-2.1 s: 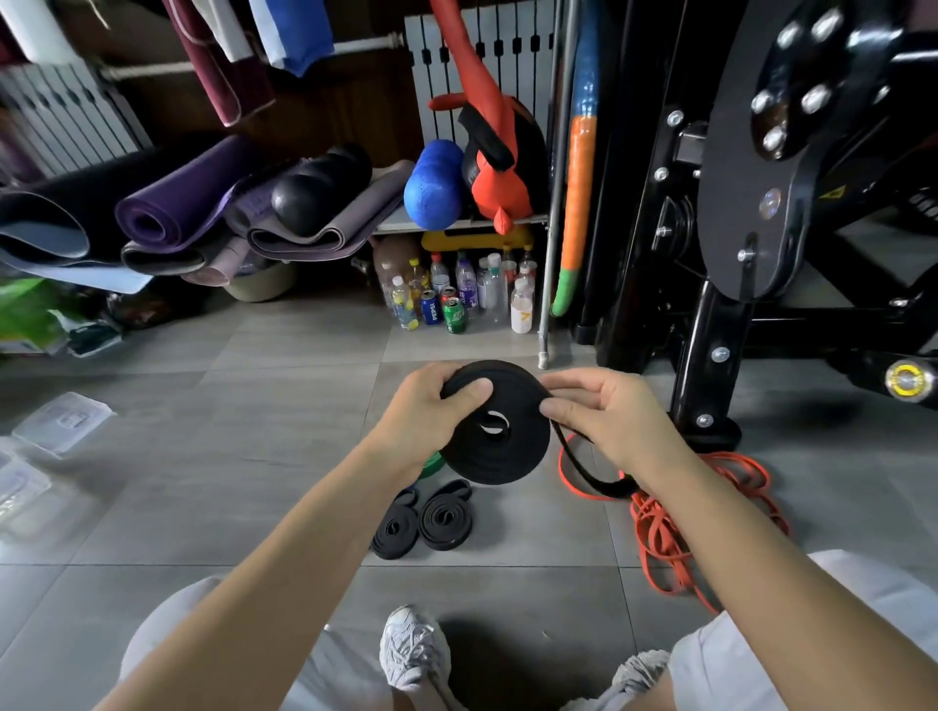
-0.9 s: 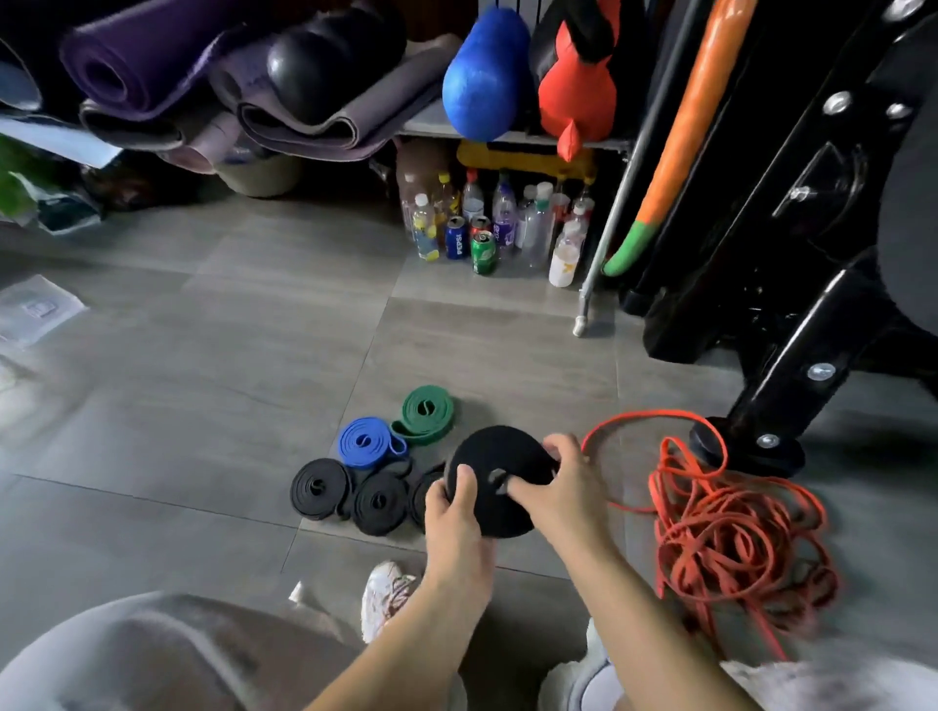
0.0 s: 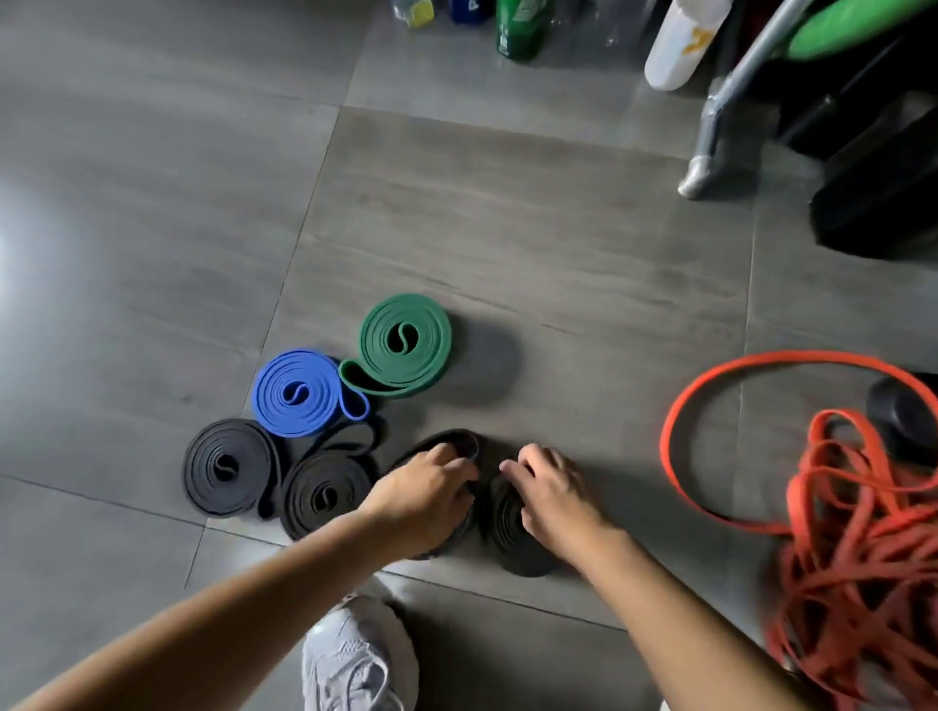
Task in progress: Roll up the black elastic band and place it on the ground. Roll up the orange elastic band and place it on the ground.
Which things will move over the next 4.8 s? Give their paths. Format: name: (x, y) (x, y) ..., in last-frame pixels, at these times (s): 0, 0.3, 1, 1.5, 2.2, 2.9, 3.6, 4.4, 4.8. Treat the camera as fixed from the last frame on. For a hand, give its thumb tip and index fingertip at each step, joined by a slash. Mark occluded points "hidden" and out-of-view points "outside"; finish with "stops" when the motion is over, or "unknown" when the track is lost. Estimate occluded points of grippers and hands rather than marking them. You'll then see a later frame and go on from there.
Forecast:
orange elastic band: (828, 491) (828, 491) (828, 491) (850, 482) outside hidden hidden hidden outside
left hand: (472, 491)/(476, 470) (486, 554)/(498, 534) (549, 526)/(557, 496) (665, 496)/(708, 420) unknown
right hand: (539, 508)/(512, 474) (526, 503)/(525, 430) (688, 494)/(707, 457) (789, 518)/(853, 528) unknown

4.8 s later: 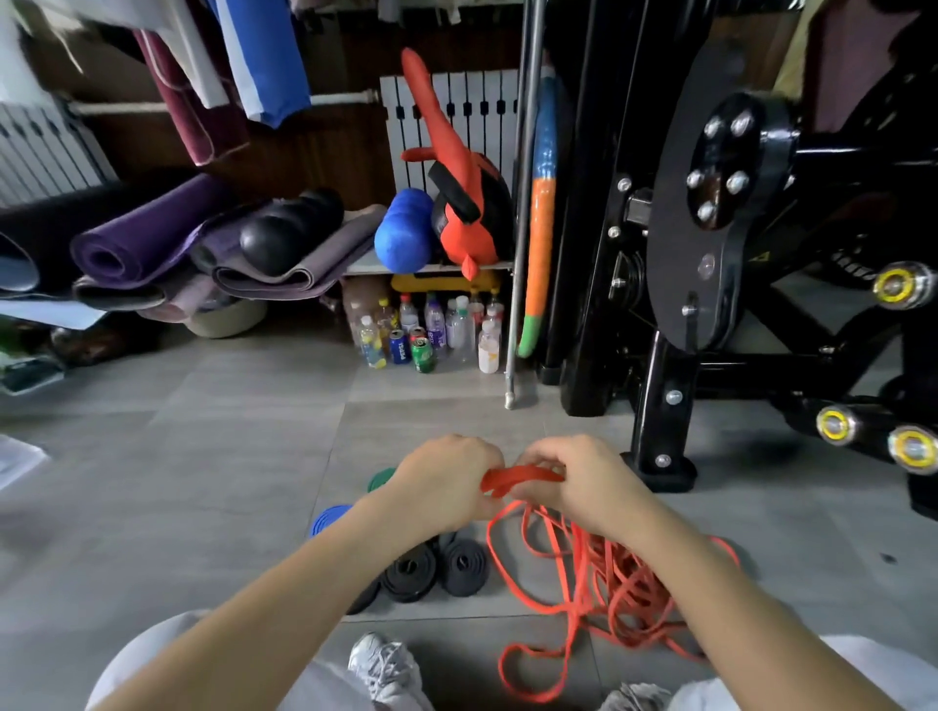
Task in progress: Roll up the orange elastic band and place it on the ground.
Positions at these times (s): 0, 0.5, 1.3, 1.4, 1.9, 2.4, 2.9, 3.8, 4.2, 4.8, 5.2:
orange elastic band: (520, 481) (516, 472) (517, 490) (518, 495) (522, 521) (517, 481) (524, 503) (528, 498) (529, 458) (527, 477) (528, 446)
left hand: (508, 500)/(495, 484) (503, 470)/(502, 456) (518, 498)/(519, 480) (518, 499)/(522, 482) (518, 526)/(524, 512) (495, 474)/(507, 466) (521, 506)/(533, 482) (517, 499)/(535, 479) (515, 458)/(520, 437) (526, 464)/(538, 454) (518, 443)/(523, 426)
right hand: (508, 492)/(513, 482) (515, 492)/(512, 479) (517, 519)/(521, 502) (520, 517)/(515, 502) (518, 534)/(512, 530) (520, 507)/(523, 495) (518, 512)/(515, 508) (531, 511)/(522, 503) (537, 489)/(538, 471) (536, 492)/(529, 473) (541, 465)/(546, 446)

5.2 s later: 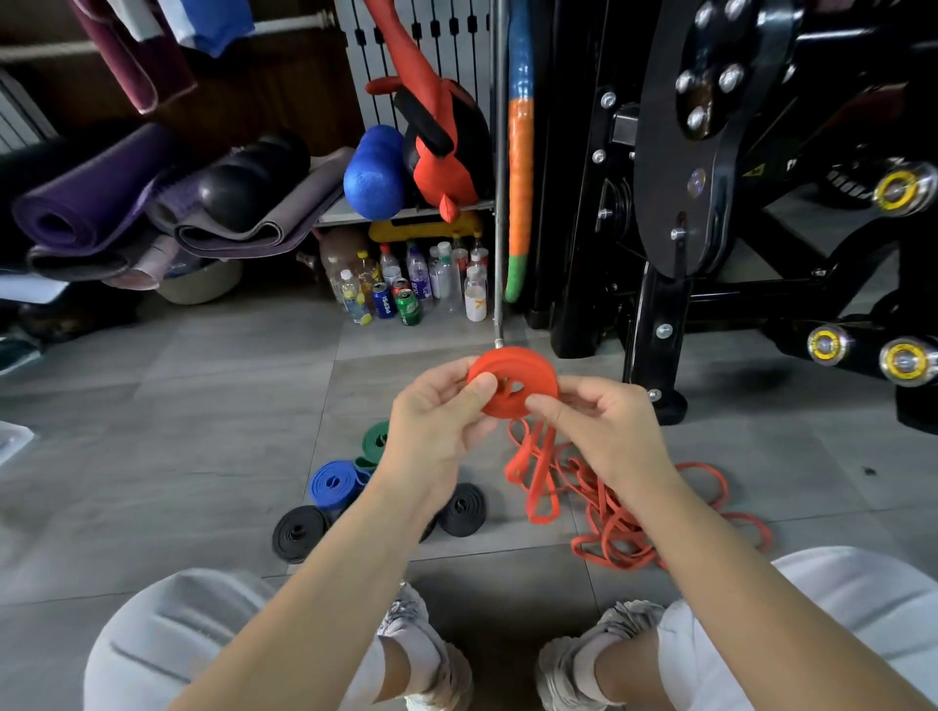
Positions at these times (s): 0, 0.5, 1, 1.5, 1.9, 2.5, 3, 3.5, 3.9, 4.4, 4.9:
orange elastic band: (511, 384) (515, 416) (513, 390) (527, 386) (504, 389) (494, 340) (518, 389) (475, 343) (464, 340) (452, 315) (440, 318)
left hand: (498, 380)/(503, 362) (512, 403)/(522, 387) (490, 385)/(493, 364) (509, 386)/(512, 371) (496, 383)/(515, 360) (480, 339)/(477, 309) (504, 389)/(516, 335) (475, 342)/(478, 312) (464, 330)/(467, 307) (448, 309)/(453, 290) (434, 310)/(432, 285)
right hand: (524, 401)/(528, 381) (523, 423)/(520, 405) (536, 407)/(534, 389) (543, 407)/(541, 390) (515, 397)/(515, 375) (516, 368)/(516, 344) (512, 391)/(515, 386) (547, 429)/(546, 434) (587, 277)/(587, 269) (559, 172)/(558, 165) (536, 293)/(539, 289)

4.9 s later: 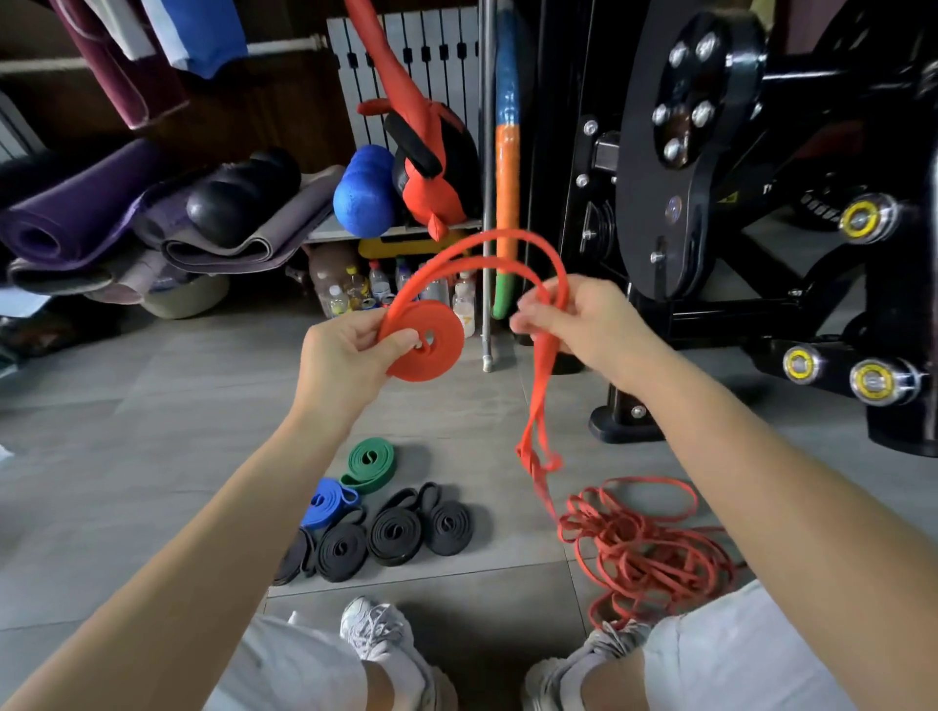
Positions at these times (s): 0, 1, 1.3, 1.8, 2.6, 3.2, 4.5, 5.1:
orange elastic band: (424, 340) (455, 426) (460, 402) (465, 426) (477, 438) (487, 383) (467, 430) (420, 390)
left hand: (418, 332)/(416, 309) (454, 423)/(461, 410) (450, 398)/(454, 372) (465, 419)/(473, 405) (483, 439)/(490, 401) (479, 384)/(474, 360) (469, 410)/(495, 361) (412, 373)/(429, 318)
right hand: (518, 316)/(520, 313) (479, 448)/(473, 425) (496, 425)/(489, 404) (487, 430)/(480, 415) (485, 447)/(482, 433) (515, 392)/(509, 371) (471, 417)/(462, 407) (495, 460)/(492, 424)

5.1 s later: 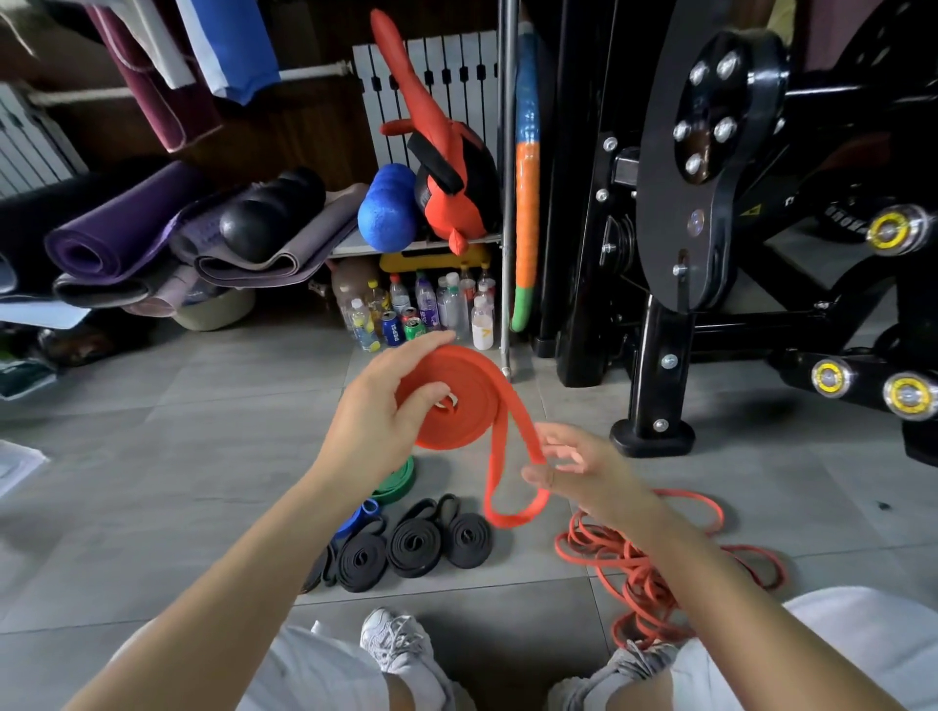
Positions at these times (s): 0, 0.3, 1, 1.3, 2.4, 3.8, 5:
orange elastic band: (448, 399) (407, 353) (387, 391) (447, 421) (474, 412) (501, 453) (504, 358)
left hand: (441, 382)/(461, 329) (392, 336)/(391, 282) (376, 375)/(380, 326) (437, 405)/(456, 353) (457, 393)/(456, 347) (481, 420)/(486, 413) (486, 361)/(494, 360)
right hand: (521, 470)/(518, 434) (530, 479)/(524, 476) (566, 448)/(543, 470) (538, 412)/(518, 396) (510, 412)/(506, 388) (533, 436)/(529, 428) (507, 362)/(540, 342)

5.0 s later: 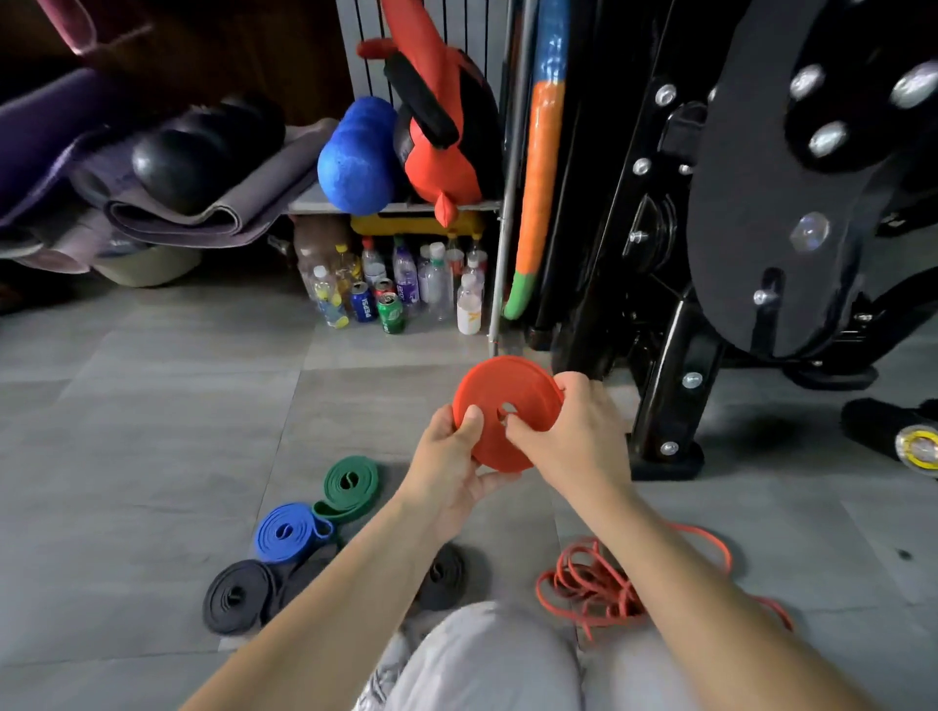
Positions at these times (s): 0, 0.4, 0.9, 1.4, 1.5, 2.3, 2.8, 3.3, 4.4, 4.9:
orange elastic band: (506, 413) (490, 444) (479, 520) (426, 478) (415, 471) (397, 473) (406, 472) stops
tangled orange elastic band: (604, 586) (604, 586) (604, 586) (604, 586) (604, 586) (604, 586) (604, 586) (648, 599) (661, 567) (638, 474)
left hand: (477, 406)/(489, 405) (482, 464)/(483, 463) (476, 547)/(477, 540) (405, 512)/(403, 511) (393, 507)/(395, 501) (389, 501)/(384, 492) (398, 499)/(402, 496) (479, 521)/(480, 516) (630, 442)/(632, 442) outside
right hand: (507, 411)/(555, 381) (495, 457)/(520, 434) (485, 536)/(497, 512) (431, 490)/(442, 468) (423, 483)/(430, 461) (404, 484)/(406, 459) (434, 479)/(436, 457) (561, 580)/(560, 564) (611, 413)/(623, 420) (589, 459)/(600, 383)

